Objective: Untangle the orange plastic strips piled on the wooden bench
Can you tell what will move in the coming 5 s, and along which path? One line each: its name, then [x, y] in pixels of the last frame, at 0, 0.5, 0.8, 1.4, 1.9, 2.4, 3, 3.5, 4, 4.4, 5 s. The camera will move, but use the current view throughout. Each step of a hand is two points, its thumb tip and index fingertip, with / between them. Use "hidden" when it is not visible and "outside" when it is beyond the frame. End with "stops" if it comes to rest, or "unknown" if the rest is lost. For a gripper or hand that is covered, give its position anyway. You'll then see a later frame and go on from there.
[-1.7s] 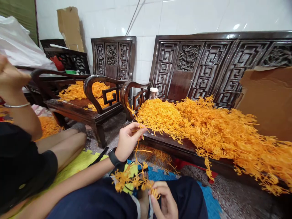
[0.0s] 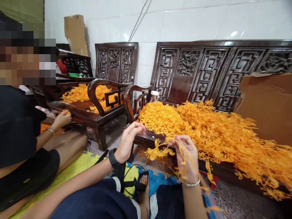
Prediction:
tangled orange plastic sprig: [167, 151] [160, 159] [153, 140] [157, 143] [147, 136] [142, 133] [150, 146] [174, 173] [162, 147] [159, 142] [159, 147]
left hand: [141, 128]/[144, 131] [148, 131]/[167, 144] [156, 140]/[158, 136] [159, 147]/[158, 141] [147, 138]/[140, 140] [145, 136]/[139, 138] [153, 148]/[151, 143] [171, 178]/[170, 174] [162, 150]/[157, 146] [162, 145]/[157, 140] [161, 151]/[157, 148]
right hand: [177, 139]/[178, 139] [174, 161]/[178, 155] [160, 170]/[160, 160] [177, 144]/[175, 139] [198, 145]/[198, 142] [166, 114]/[166, 111] [164, 150]/[161, 153] [187, 189]/[185, 189] unknown

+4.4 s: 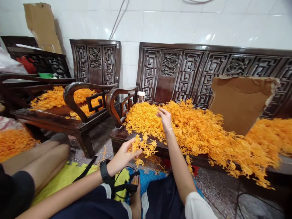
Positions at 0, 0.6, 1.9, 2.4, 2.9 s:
tangled orange plastic sprig: [144, 147] [143, 152] [108, 115] [109, 125] [104, 128]
left hand: [145, 150]/[142, 144] [145, 157]/[142, 152] [113, 122]/[110, 120] [116, 132]/[113, 130] [108, 134]/[106, 133]
right hand: [159, 112]/[158, 109] [145, 110]/[145, 107] unknown

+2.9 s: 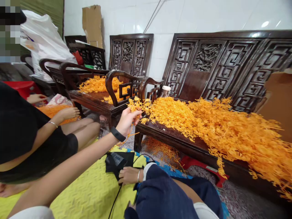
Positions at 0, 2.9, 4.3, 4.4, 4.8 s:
tangled orange plastic sprig: [139, 106] [152, 113] [155, 116] [159, 118] [162, 125]
left hand: [143, 111]/[140, 111] [156, 116]/[153, 117] [165, 119]/[159, 124] [167, 120]/[162, 124] [170, 129]/[167, 130]
right hand: [121, 186]/[120, 184] [134, 152]/[133, 152] unknown

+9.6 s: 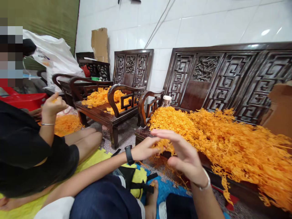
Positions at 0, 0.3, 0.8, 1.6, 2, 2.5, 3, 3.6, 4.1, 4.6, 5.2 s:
tangled orange plastic sprig: [164, 146] [157, 133] [162, 143] [165, 147] [166, 148] [172, 153] [179, 155] [177, 150] [168, 155] [166, 146] [168, 153]
left hand: [166, 149]/[166, 146] [163, 138]/[163, 137] [167, 143]/[165, 144] [166, 148]/[162, 153] [166, 150]/[161, 154] [171, 147]/[167, 156] [178, 147]/[174, 157] [173, 141]/[170, 151] [166, 145]/[162, 154] [165, 142]/[164, 147] [167, 145]/[163, 156]
right hand: [166, 161]/[158, 136] [180, 133]/[179, 125] [181, 133]/[182, 134] [191, 113]/[198, 107] [168, 134]/[163, 134] [183, 131]/[184, 132] [200, 126]/[202, 129] [204, 114]/[203, 118] [257, 110]/[265, 117] [182, 112]/[184, 109] [170, 141]/[166, 139]

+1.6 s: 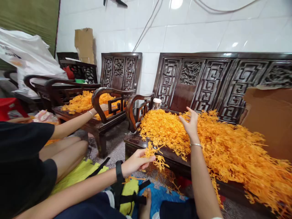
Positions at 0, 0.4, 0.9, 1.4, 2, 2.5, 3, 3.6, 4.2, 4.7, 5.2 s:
tangled orange plastic sprig: [155, 156] [156, 157] [162, 163] [170, 166] [167, 161] [158, 166] [156, 155] [158, 164] [154, 166] [152, 174] [147, 165]
left hand: [157, 157]/[152, 162] [157, 159]/[151, 164] [161, 156]/[157, 166] [168, 157]/[165, 168] [162, 151]/[159, 163] [156, 156]/[152, 165] [155, 151]/[155, 156] [157, 155]/[154, 167] [158, 160]/[148, 169] [158, 167]/[148, 176] [151, 156]/[142, 166]
right hand: [180, 117]/[186, 110] [158, 142]/[153, 141] [173, 137]/[174, 138] [189, 132]/[191, 134] [192, 120]/[191, 125] [240, 115]/[247, 122] [171, 116]/[174, 113] [159, 150]/[156, 147] [172, 148]/[167, 149] [177, 155]/[173, 155] unknown

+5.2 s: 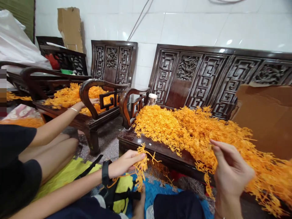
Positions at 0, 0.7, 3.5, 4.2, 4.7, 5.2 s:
tangled orange plastic sprig: [141, 163] [147, 150] [148, 183] [151, 163] [143, 145] [140, 143]
left hand: [146, 154]/[137, 163] [154, 151]/[153, 156] [154, 191]/[152, 188] [152, 163]/[151, 164] [147, 144]/[146, 148] [144, 144]/[144, 148]

